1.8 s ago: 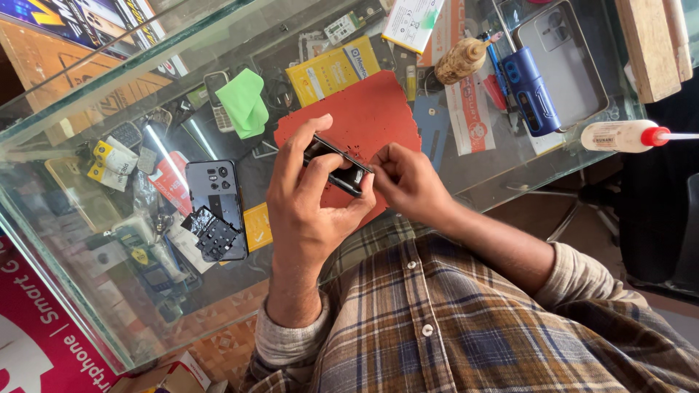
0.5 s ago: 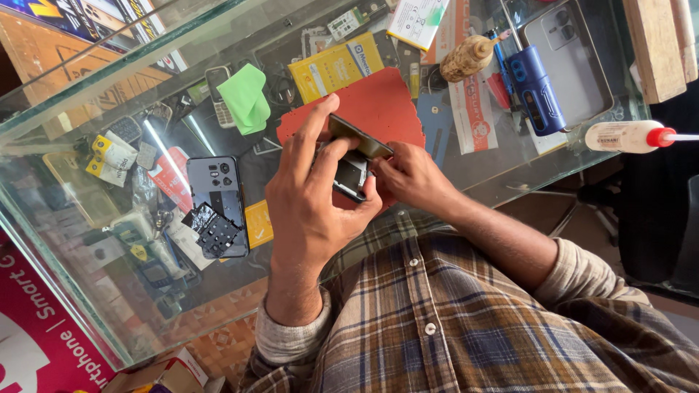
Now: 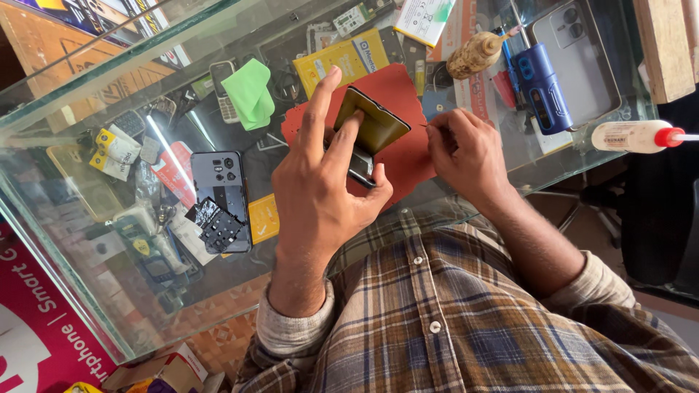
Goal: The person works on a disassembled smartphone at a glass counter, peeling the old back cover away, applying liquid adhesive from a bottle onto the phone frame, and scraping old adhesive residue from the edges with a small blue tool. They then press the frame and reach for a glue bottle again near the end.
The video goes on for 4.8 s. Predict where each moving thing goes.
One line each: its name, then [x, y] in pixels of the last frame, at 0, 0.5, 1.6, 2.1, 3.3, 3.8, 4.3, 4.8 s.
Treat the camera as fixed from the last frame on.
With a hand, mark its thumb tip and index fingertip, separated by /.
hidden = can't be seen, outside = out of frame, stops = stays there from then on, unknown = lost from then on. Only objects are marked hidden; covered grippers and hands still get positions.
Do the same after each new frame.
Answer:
smartphone frame: [358, 166] [359, 164] [345, 176] [353, 187] [340, 186] [361, 203] [351, 212] [340, 210]
yellow-backed phone display panel: [372, 119] [372, 118] [356, 128] [363, 128] [380, 112] [423, 79] [424, 83] [474, 63]
left hand: [377, 165]/[356, 117] [379, 165]/[351, 106] [369, 184]/[347, 141] [365, 201]/[350, 135] [344, 185]/[302, 131] [332, 214]/[330, 187] [319, 222]/[318, 196] [311, 219]/[307, 193]
right hand: [429, 129]/[437, 128] [394, 150]/[390, 138] [385, 163]/[394, 161] [383, 158]/[390, 150] [370, 136]/[370, 124] [402, 142]/[394, 126] [403, 149]/[394, 134] [460, 131]/[434, 117]

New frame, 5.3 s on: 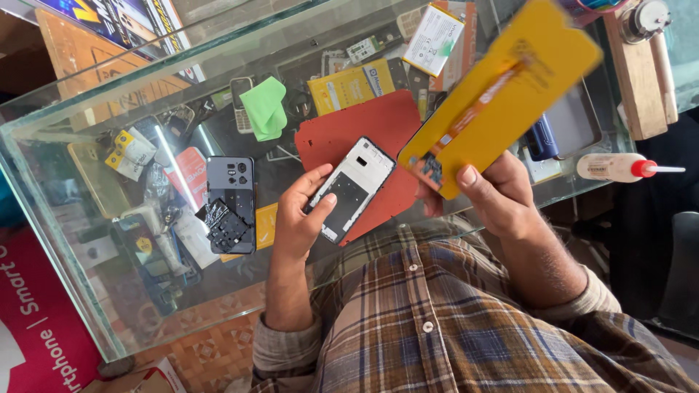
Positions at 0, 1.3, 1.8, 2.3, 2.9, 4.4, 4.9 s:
smartphone frame: [349, 190] [353, 187] [353, 188] [354, 187] [355, 185] [337, 166] [347, 187]
grimy brown applicator bottle: hidden [474, 96] [399, 155] [399, 153] [414, 169] [442, 218] [485, 91]
left hand: [333, 197]/[330, 167] [339, 156]/[332, 147] [338, 153]/[334, 147] [339, 153]/[336, 148] [339, 151]/[336, 145] [320, 142]/[307, 127] [339, 152]/[336, 144]
right hand: [472, 171]/[441, 150] [465, 111]/[484, 77] [394, 166]/[396, 134] [394, 165]/[397, 134] [410, 180]/[412, 151] [437, 227]/[442, 197] [473, 108]/[506, 73]

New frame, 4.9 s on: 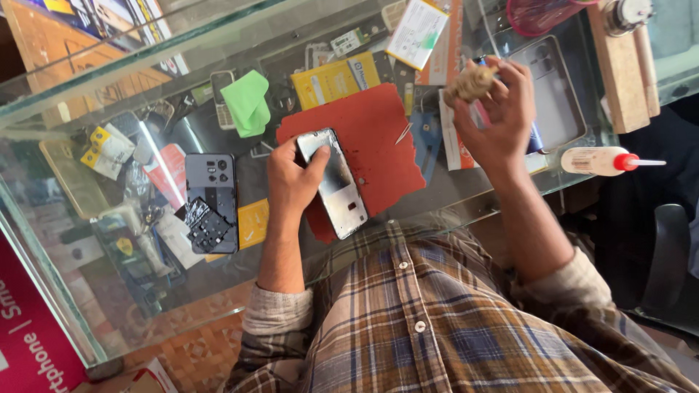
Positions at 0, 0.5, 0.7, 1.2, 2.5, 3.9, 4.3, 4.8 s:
smartphone frame: [333, 183] [330, 184] [329, 184] [332, 183] [346, 183] [350, 177] stops
grimy brown applicator bottle: [471, 84] [456, 62] stops
small metal blade: [403, 133] [403, 133] hidden hidden hidden hidden [382, 213] [378, 201]
left hand: [325, 148]/[322, 140] [320, 149]/[318, 140] [319, 149]/[317, 140] [322, 147]/[319, 140] [334, 142]/[329, 136] [337, 137]/[332, 138] [335, 138]/[328, 129] [330, 138]/[323, 118]
right hand: [459, 102]/[491, 66] [452, 114]/[459, 96] [409, 150]/[392, 129] [402, 147]/[410, 142] [348, 135]/[350, 131] [384, 199]/[386, 195] [394, 216]/[392, 212] [389, 205]/[388, 203]

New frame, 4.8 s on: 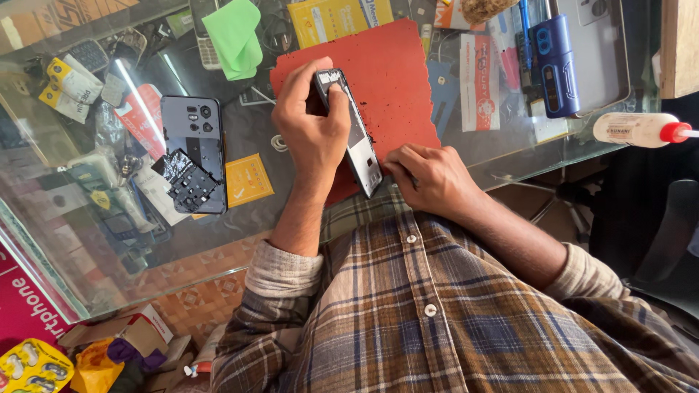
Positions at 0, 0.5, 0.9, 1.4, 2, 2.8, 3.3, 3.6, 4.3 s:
smartphone frame: [351, 133] [349, 135] [343, 138] [333, 137] [337, 136] [350, 139] stops
blue-handled scraper tool: hidden hidden hidden hidden [632, 23] [389, 73] [388, 83] [387, 72] [405, 73]
left hand: [330, 87]/[324, 62] [327, 88]/[324, 66] [324, 93]/[311, 72] [321, 90]/[312, 89] [324, 88]/[317, 81] [335, 87]/[332, 79] stops
right hand: [392, 167]/[391, 165] [383, 153]/[387, 151] [433, 83]/[431, 75] outside outside [361, 79]/[363, 65] [360, 85]/[364, 76] [362, 83]/[367, 74] [364, 77]/[372, 70]

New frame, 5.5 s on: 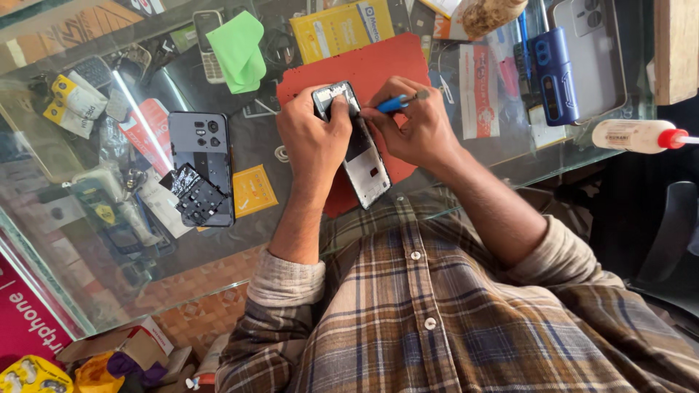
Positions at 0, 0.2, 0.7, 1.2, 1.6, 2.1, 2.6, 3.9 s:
smartphone frame: [355, 146] [354, 147] [348, 144] [344, 139] stops
blue-handled scraper tool: [394, 104] [380, 69] [384, 91] [413, 121] [422, 160] [423, 174] [423, 193] [431, 205]
left hand: [340, 95]/[336, 88] [339, 95]/[335, 85] [333, 95]/[327, 86] [334, 102]/[325, 90] [334, 100]/[329, 95] [336, 100]/[328, 93] [335, 100]/[329, 92] [329, 100]/[320, 92]
right hand: [361, 104]/[376, 98] [354, 87]/[368, 82] [358, 103]/[369, 95] [394, 128]/[391, 117] [403, 151]/[407, 143] [407, 172]/[398, 155] [408, 192]/[400, 170] [413, 194]/[402, 173]

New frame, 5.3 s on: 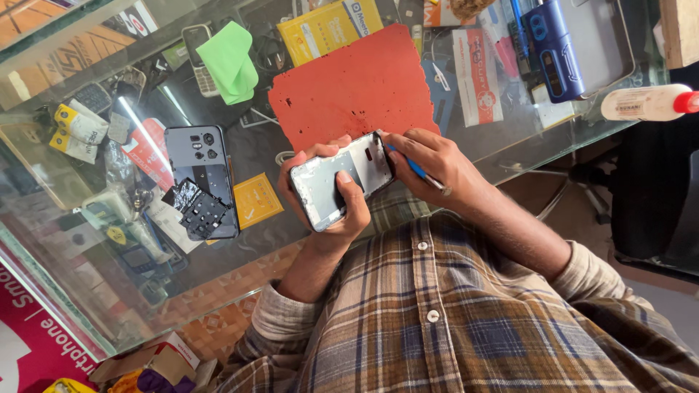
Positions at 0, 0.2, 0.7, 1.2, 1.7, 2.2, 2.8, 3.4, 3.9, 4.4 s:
smartphone frame: [341, 181] [341, 182] [332, 182] [330, 171] [332, 169] [338, 167] stops
grimy brown applicator bottle: [470, 8] [470, 8] [470, 8] [470, 8] [470, 8] [449, 100] [437, 148] [439, 152] [444, 166] [451, 160]
blue-handled scraper tool: [417, 169] [428, 200] [459, 97] [474, 103] [468, 102] stops
left hand: [347, 172]/[301, 151] [347, 173]/[301, 152] [333, 178]/[282, 163] [341, 167]/[282, 150] [371, 181]/[286, 134] [376, 189]/[313, 130] [381, 189]/[315, 127] [380, 188]/[314, 130] [380, 186]/[309, 130] [374, 188]/[318, 137]
right hand: [396, 163]/[386, 138] [408, 188]/[395, 169] [464, 121]/[440, 77] [462, 91]/[470, 78] [468, 42]/[509, 20] [452, 109]/[466, 68] [439, 160]/[440, 120] [441, 163]/[442, 124] [447, 177]/[445, 137] [446, 173]/[450, 128]

